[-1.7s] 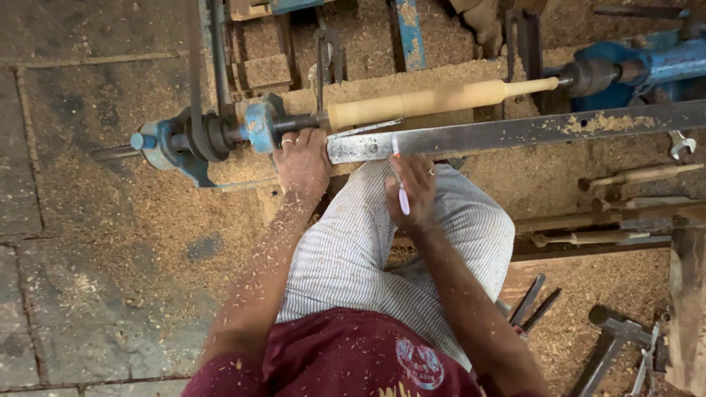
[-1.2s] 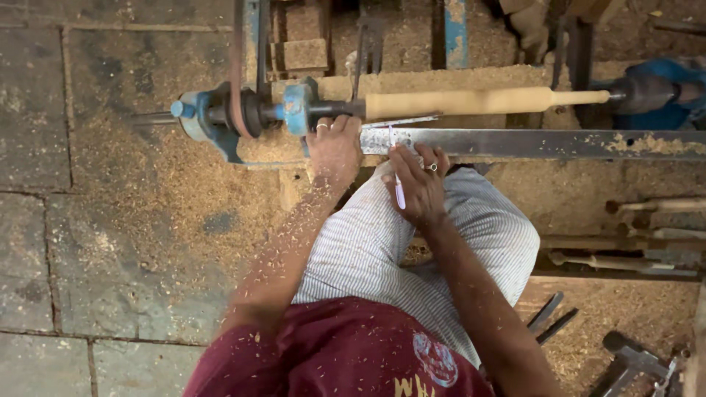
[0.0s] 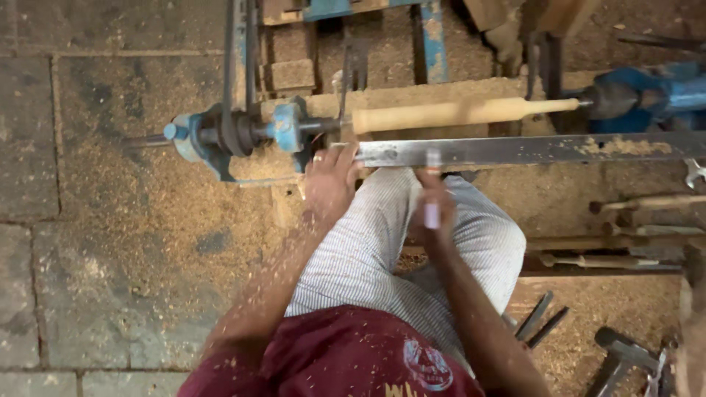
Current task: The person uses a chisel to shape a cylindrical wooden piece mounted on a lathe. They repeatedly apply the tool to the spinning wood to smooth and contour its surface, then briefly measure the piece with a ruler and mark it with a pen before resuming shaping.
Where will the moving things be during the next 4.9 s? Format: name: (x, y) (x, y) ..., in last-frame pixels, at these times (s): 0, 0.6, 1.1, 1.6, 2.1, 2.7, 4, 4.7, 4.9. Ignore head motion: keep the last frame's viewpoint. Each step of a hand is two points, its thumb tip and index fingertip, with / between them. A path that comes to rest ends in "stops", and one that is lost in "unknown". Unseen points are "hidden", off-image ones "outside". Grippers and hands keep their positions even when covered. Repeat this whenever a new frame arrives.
white and lilac pen: (432, 193) (534, 312) (534, 373) (533, 390) stops
dark flat steel chisel: (541, 335) (541, 335) (507, 344) (526, 350) (456, 312) (361, 208) (349, 199) (341, 205) (346, 205)
left hand: (359, 167)/(354, 147) (476, 292)/(487, 246) (241, 293)/(237, 301) (220, 308)/(219, 301) (400, 253)/(412, 241) (361, 184)/(371, 171) (354, 180)/(362, 165) stops
right hand: (419, 191)/(418, 174) (508, 302)/(517, 290) (498, 336)/(503, 338) (520, 327)/(524, 331) (477, 299)/(471, 286) (374, 240)/(371, 246) (359, 237)/(366, 208) (348, 239)/(362, 214) (355, 237)/(365, 212)

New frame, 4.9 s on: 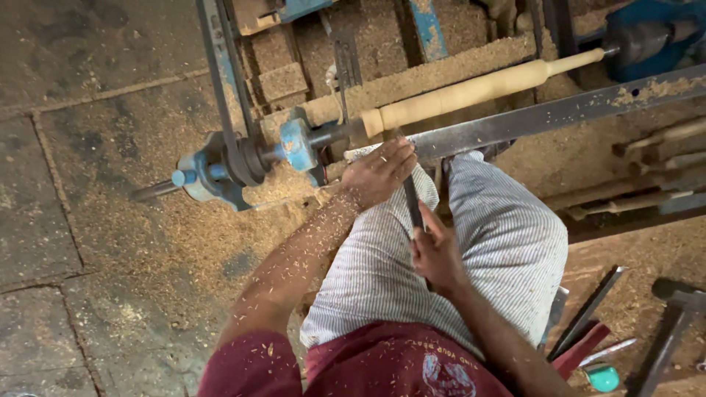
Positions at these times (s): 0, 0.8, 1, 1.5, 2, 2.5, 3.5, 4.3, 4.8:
dark flat steel chisel: (414, 206) (431, 194) (422, 200) (407, 205) (419, 206) (428, 201) (428, 199) (418, 199) (432, 197)
right hand: (415, 230)/(419, 203) (442, 220)/(437, 191) (429, 227)/(424, 196) (403, 231)/(413, 203) (422, 234)/(424, 201) (437, 230)/(434, 197) (432, 225)/(437, 188) (417, 228)/(424, 200) (438, 227)/(437, 193)

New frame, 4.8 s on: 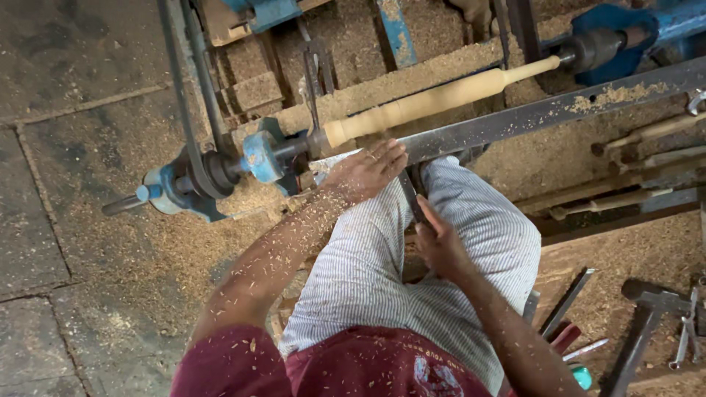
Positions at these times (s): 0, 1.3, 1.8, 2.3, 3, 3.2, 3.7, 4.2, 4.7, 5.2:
dark flat steel chisel: (414, 202) (406, 198) (422, 193) (401, 202) (426, 196) (444, 201) (419, 207) (417, 204) (422, 196) (408, 196)
left hand: (381, 177)/(404, 156) (385, 173)/(406, 154) (387, 169)/(400, 149) (386, 170)/(406, 150) (397, 176)/(410, 159) (430, 193)/(441, 178) (392, 188)/(410, 168) (395, 175)/(419, 152) (389, 172)/(411, 151) (384, 174)/(400, 151)
right hand: (419, 230)/(418, 197) (407, 227)/(412, 195) (433, 215)/(427, 184) (400, 227)/(409, 199) (436, 218)/(434, 185) (464, 221)/(455, 192) (420, 236)/(422, 219) (416, 232)/(422, 204) (428, 228)/(430, 193) (419, 224)/(420, 201)

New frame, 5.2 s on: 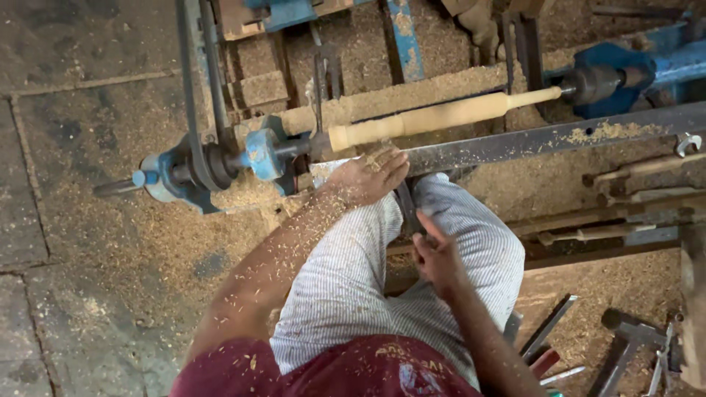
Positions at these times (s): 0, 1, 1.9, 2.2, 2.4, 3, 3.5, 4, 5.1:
left hand: (386, 185)/(404, 164) (391, 179)/(414, 161) (387, 178)/(408, 159) (388, 177)/(406, 157) (382, 178)/(405, 161) (397, 171)/(412, 152) (382, 174)/(396, 160) stops
right hand: (417, 238)/(419, 215) (396, 238)/(406, 212) (418, 237)/(423, 208) (413, 237)/(417, 212) (405, 238)/(410, 214) (395, 235)/(403, 208) (424, 231)/(423, 205) (404, 239)/(408, 215) (420, 231)/(420, 205)

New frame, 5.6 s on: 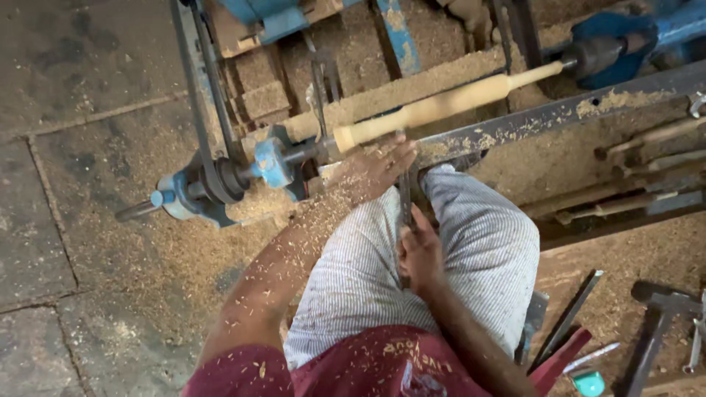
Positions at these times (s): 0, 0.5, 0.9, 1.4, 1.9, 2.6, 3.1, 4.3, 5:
dark flat steel chisel: (405, 203) (421, 201) (405, 203) (410, 205) (413, 205) (403, 209) (410, 205) (397, 211) (410, 208)
left hand: (352, 149)/(386, 136) (389, 176)/(399, 151) (387, 174)/(400, 150) (379, 181)/(400, 161) (380, 181)/(396, 161) (379, 183)/(398, 163) (381, 180)/(393, 160) (374, 175)/(390, 159) (378, 178)/(397, 163)
right hand: (405, 231)/(410, 206) (432, 226)/(429, 202) (406, 232)/(408, 206) (412, 231)/(417, 206) (422, 228)/(421, 203) (401, 237)/(408, 212) (417, 231)/(416, 204) (397, 234)/(401, 210) (411, 229)/(414, 203)

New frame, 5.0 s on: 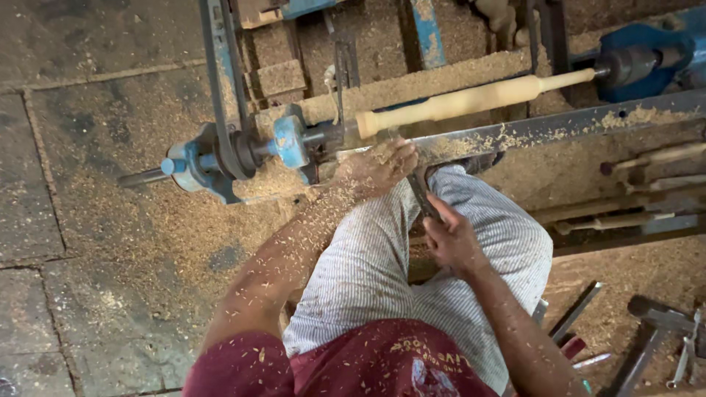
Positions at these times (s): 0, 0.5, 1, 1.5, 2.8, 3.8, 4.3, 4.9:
dark flat steel chisel: (425, 201) (431, 197) (415, 201) (410, 201) (412, 198) (435, 195) (412, 196) (425, 197)
right hand: (425, 222)/(429, 196) (436, 217)/(435, 189) (418, 224)/(421, 201) (405, 224)/(417, 200) (408, 223)/(418, 198) (441, 214)/(438, 189) (410, 220)/(416, 197) (427, 222)/(433, 197)

